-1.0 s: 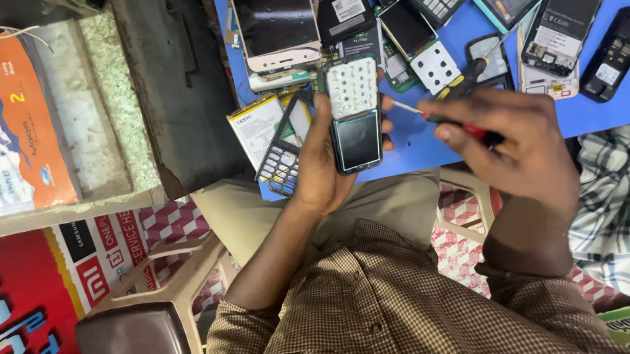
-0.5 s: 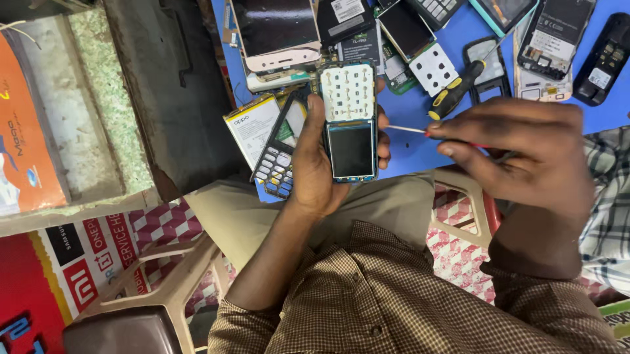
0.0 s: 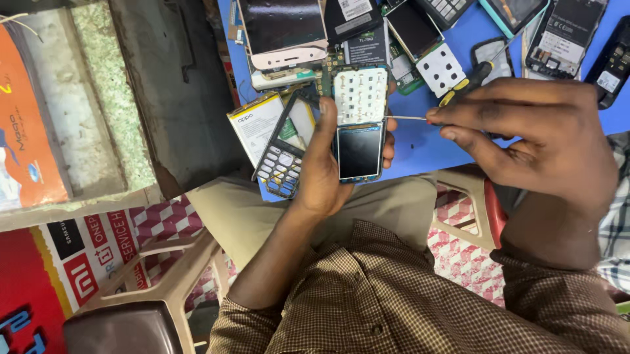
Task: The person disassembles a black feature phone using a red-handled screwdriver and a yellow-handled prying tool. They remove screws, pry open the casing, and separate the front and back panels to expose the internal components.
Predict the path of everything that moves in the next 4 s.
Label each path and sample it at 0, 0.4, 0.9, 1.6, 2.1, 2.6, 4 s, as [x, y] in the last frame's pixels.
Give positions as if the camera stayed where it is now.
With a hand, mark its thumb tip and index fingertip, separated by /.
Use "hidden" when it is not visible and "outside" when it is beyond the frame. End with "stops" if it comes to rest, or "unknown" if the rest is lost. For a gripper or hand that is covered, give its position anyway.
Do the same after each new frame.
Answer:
red-handled screwdriver: [445, 121] [456, 124] [447, 118] [433, 119] [437, 119] [449, 107] [394, 90]
phone circuit board with screen and white keypad membrane: [360, 125] [369, 130] [364, 129] [359, 105] [391, 119] [395, 116] [377, 123]
black feature phone back housing: [359, 124] [370, 127] [367, 125] [351, 107] [399, 109] [417, 87] [299, 132]
left hand: [320, 101]/[384, 96] [327, 103]/[395, 101] [324, 97]/[395, 96] [333, 106]/[370, 92] [427, 147]/[391, 78] [436, 131]/[389, 65] [301, 120]/[304, 109]
right hand: [454, 130]/[441, 115] [451, 133]/[440, 117] [441, 127]/[432, 109] [367, 161]/[405, 129] [400, 155]/[415, 120] [422, 127]/[435, 87] [385, 101]/[391, 74]

